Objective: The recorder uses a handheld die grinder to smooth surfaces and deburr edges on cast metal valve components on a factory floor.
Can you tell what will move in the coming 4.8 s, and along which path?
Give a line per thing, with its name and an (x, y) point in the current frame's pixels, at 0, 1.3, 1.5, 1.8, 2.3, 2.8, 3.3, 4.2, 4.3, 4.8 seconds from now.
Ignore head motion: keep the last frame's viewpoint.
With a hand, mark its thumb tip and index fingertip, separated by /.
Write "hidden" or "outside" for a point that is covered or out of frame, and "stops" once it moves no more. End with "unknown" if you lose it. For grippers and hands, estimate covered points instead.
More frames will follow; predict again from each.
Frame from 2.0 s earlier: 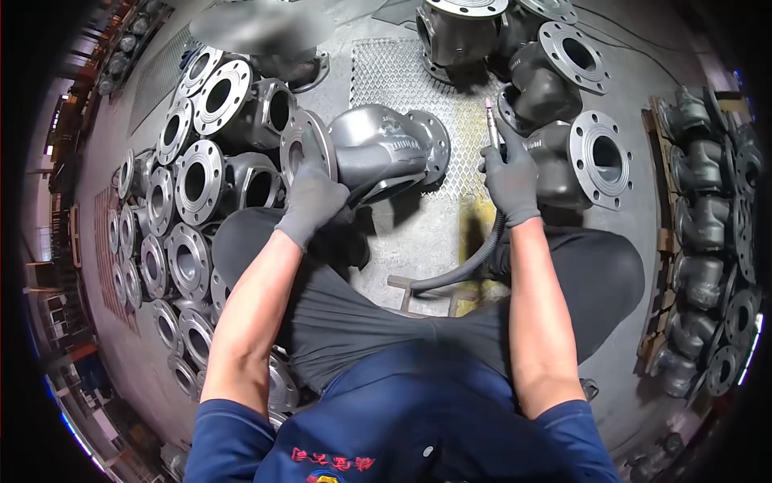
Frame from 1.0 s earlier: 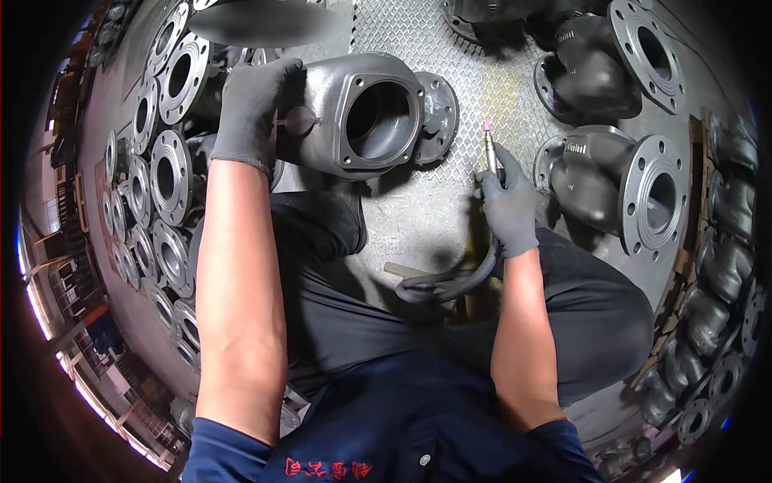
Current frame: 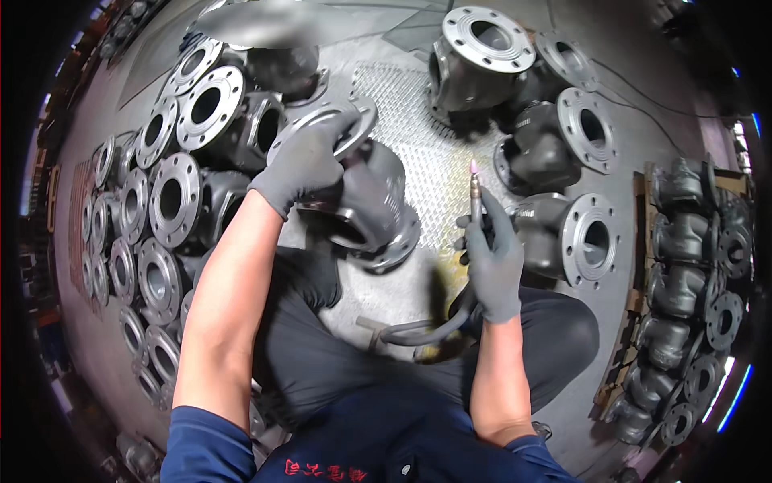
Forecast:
die grinder with pink tip and hose: (476, 203) (613, 232) (604, 235) (593, 215) (541, 210) (451, 174) (531, 165) (424, 136) (406, 151) (408, 202)
flanged cast metal valve body: (356, 187) (448, 176) (445, 171) (447, 181) (381, 208) (378, 213) (443, 185) (355, 164) (347, 169) (353, 196)
left hand: (336, 154)/(354, 114) (398, 206)/(389, 196) (398, 201)/(395, 189) (396, 218)/(391, 196) (349, 215)/(348, 207) (421, 260)/(391, 204) (467, 282)/(469, 239) (365, 227)/(334, 177) (363, 224)/(332, 169) (335, 240)/(292, 187)
right hand: (476, 227)/(484, 197) (598, 257)/(614, 222) (591, 255)/(608, 223) (582, 234)/(596, 203) (532, 237)/(545, 190) (435, 193)/(447, 171) (511, 174)/(513, 178) (398, 159)/(415, 158) (380, 172)/(399, 162) (396, 224)/(405, 197)

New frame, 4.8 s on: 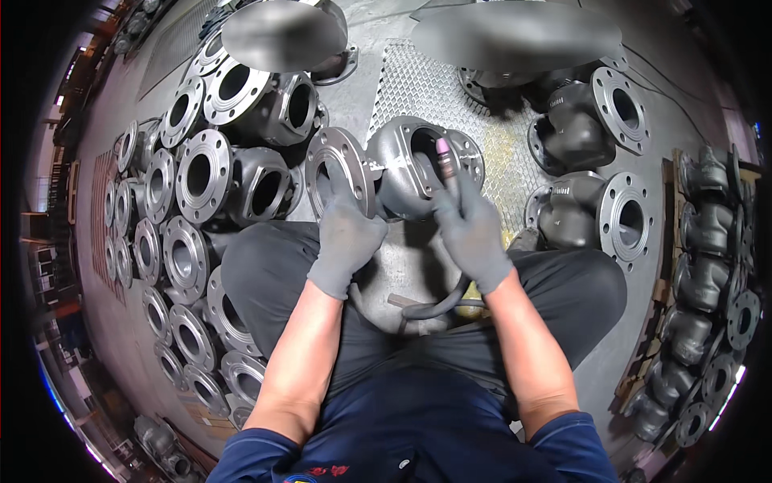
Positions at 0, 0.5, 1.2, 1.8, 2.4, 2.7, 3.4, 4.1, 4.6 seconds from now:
die grinder with pink tip and hose: (449, 175) (493, 189) (506, 207) (484, 208) (429, 177) (424, 177) (421, 179) (482, 157) (526, 212)
flanged cast metal valve body: (392, 169) (404, 170) (405, 175) (396, 172) (398, 170) (396, 172) (398, 170) (406, 168) (421, 168)
left hand: (373, 214)/(329, 161) (373, 216)/(328, 162) (351, 237)/(314, 175) (362, 238)/(318, 177) (370, 240)/(322, 181) (366, 245)/(322, 182) (365, 243)/(326, 177) (371, 236)/(323, 172) (383, 229)/(344, 163)
right hand: (437, 196)/(445, 171) (494, 207)/(495, 180) (507, 225)/(508, 204) (494, 229)/(488, 203) (437, 181)/(434, 182) (430, 186)/(430, 184) (431, 189)/(429, 188) (494, 174)/(485, 162) (524, 227)/(524, 204)

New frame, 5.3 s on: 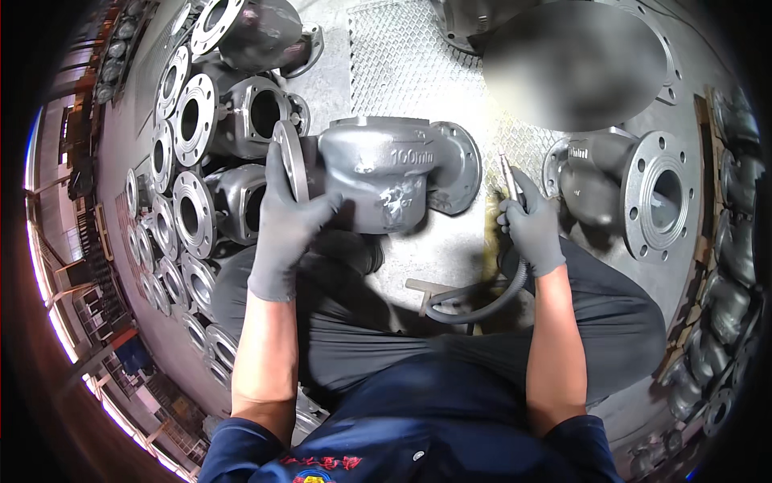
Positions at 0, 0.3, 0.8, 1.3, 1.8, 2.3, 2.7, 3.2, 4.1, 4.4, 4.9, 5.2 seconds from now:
die grinder with pink tip and hose: (510, 185) (494, 181) (454, 173) (412, 152) (448, 133) (517, 186) (513, 193) (485, 193) (479, 191) (471, 192) (449, 189) (439, 195)
flanged cast metal valve body: (376, 173) (370, 163) (360, 165) (347, 172) (349, 170) (369, 158) (363, 199) (358, 166) (359, 193) (358, 192) stops
left hand: (333, 194)/(292, 141) (326, 207)/(277, 135) (330, 201)/(279, 137) (344, 201)/(290, 139) (349, 191)/(294, 133) (346, 215)/(309, 141) (333, 216)/(273, 162) (296, 162)/(265, 147) (322, 229)/(269, 167) (300, 225)/(257, 165) stops
right hand: (509, 204)/(510, 173) (495, 206)/(493, 172) (469, 192)/(454, 162) (439, 174)/(409, 143) (467, 163)/(444, 131) (523, 210)/(520, 179) (518, 214)/(511, 182) (488, 212)/(483, 179) (484, 212)/(479, 178) (480, 204)/(471, 173) (458, 198)/(443, 183) (450, 200)/(435, 193)

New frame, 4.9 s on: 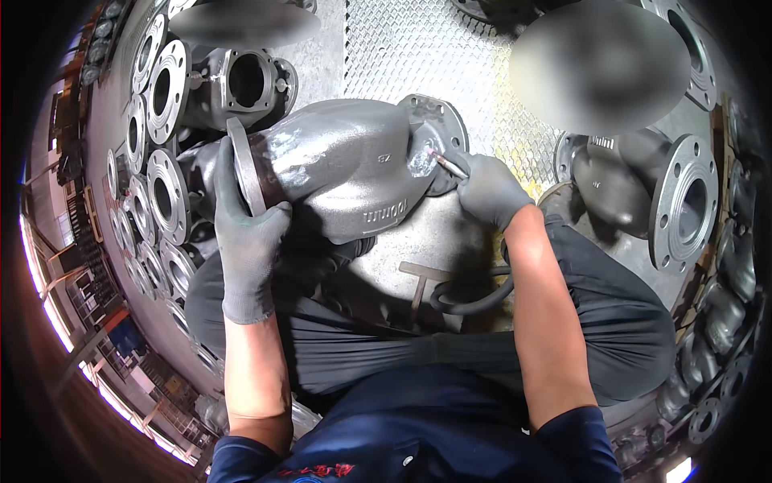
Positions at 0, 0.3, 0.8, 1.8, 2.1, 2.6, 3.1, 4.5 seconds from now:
die grinder with pink tip and hose: (454, 168) (443, 174) (460, 179) (449, 178) (440, 168) (489, 170) (518, 197) (520, 190)
flanged cast metal valve body: (344, 167) (344, 169) (343, 161) (337, 159) (338, 158) (338, 151) (331, 154) (343, 131)
left hand: (278, 209)/(233, 138) (279, 212)/(234, 140) (273, 189)/(235, 129) (262, 182)/(236, 134) (262, 179)/(226, 131) (302, 153)/(255, 103) (338, 196)/(312, 162) (285, 115)/(257, 112)
right hand: (464, 179)/(447, 161) (454, 181)/(437, 171) (470, 193)/(453, 161) (461, 194)/(443, 160) (457, 178)/(426, 156) (503, 188)/(483, 155) (528, 218)/(513, 178) (525, 215)/(518, 170)

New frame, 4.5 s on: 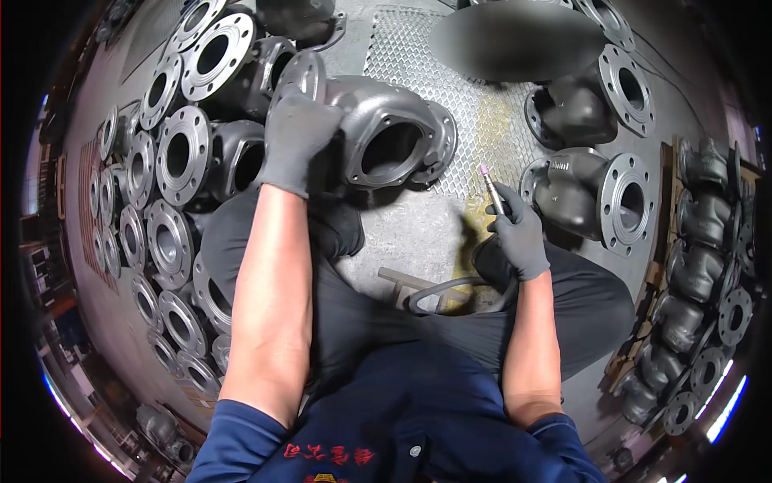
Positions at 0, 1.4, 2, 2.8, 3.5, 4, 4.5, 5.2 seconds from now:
die grinder with pink tip and hose: (496, 198) hidden hidden (653, 183) (651, 190) (650, 198) (658, 227) (625, 213)
flanged cast metal valve body: (368, 130) (365, 103) (375, 91) (361, 137) (370, 150) (369, 137) (326, 146) (258, 199)
left hand: (326, 105)/(297, 98) (360, 67)/(316, 61) (371, 79)/(343, 54) (411, 153)/(355, 111) (433, 190)/(378, 145) (460, 161)/(421, 145) (344, 93)/(342, 116) (314, 174)/(251, 176)
right hand: (500, 217)/(495, 182) (429, 284)/(411, 275) (472, 253)/(463, 259) (640, 179)/(625, 160) (632, 200)/(630, 169) (631, 207)/(622, 190) (637, 225)/(633, 202) (603, 215)/(598, 196)

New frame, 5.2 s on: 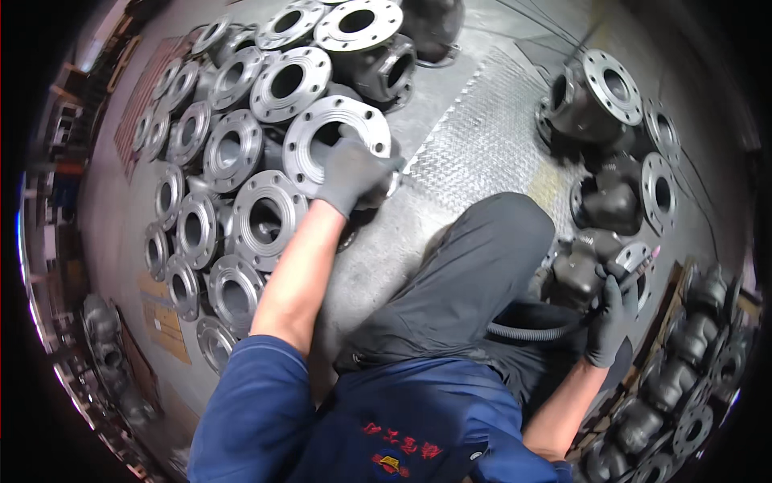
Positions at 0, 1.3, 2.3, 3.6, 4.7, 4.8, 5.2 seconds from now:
die grinder with pink tip and hose: (627, 280) (602, 238) (614, 241) (550, 116) (528, 90) (516, 87) (530, 95)
flanged cast metal valve body: (343, 155) (351, 153) (353, 134) stops
flanged cast metal valve body: (591, 272) (591, 272) (591, 272) (597, 341) (608, 362) (608, 356) (625, 347)
left hand: (398, 159)/(341, 135) (371, 188)/(358, 139) (563, 206)/(565, 161) (548, 156)/(552, 147) (532, 137)/(524, 127) (523, 133)/(518, 124) (539, 145)/(528, 134)
right hand: (610, 276)/(609, 262) (584, 233)/(582, 220) (599, 241)/(589, 227) (598, 375)/(601, 379) (625, 391)/(637, 395) (626, 391)/(636, 395) (675, 322)/(689, 319)

